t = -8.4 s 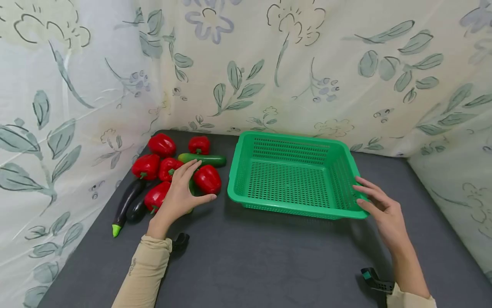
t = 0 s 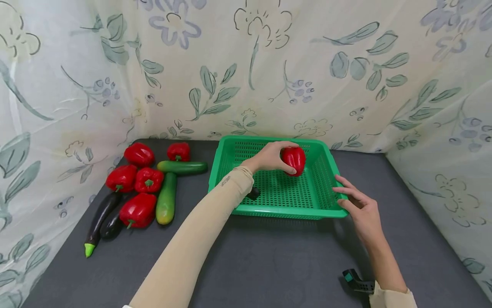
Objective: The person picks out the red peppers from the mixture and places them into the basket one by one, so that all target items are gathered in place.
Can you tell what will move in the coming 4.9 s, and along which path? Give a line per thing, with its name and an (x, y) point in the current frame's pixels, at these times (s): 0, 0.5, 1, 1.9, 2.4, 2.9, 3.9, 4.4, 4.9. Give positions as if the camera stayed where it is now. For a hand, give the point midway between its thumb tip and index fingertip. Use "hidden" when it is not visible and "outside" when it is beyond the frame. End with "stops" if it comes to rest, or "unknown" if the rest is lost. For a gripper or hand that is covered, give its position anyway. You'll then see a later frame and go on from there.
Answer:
red bell pepper: (293, 160) (298, 166) (299, 167) (300, 171) stops
left hand: (300, 158) (303, 163) (305, 165) (304, 168) (304, 167) (304, 167) (278, 151) (197, 171) (138, 187)

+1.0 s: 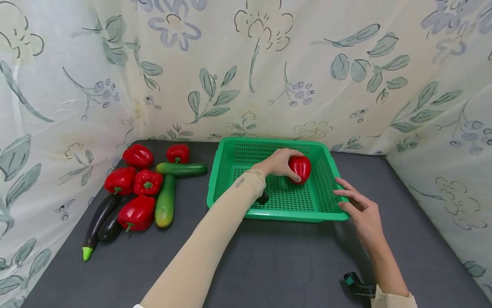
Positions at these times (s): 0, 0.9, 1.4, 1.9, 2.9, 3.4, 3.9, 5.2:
left hand: (305, 167) (305, 170) (304, 169) (304, 169) (279, 154) (197, 174) (137, 190) (139, 206)

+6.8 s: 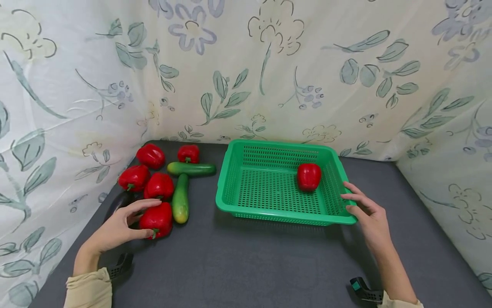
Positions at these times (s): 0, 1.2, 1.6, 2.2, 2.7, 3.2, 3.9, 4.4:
red bell pepper: (156, 220) (158, 210) (162, 209) (163, 205) (163, 199) (169, 190) (216, 172) (243, 171)
left hand: (157, 217) (158, 206) (163, 205) (164, 201) (163, 196) (169, 188) (219, 172) (249, 170)

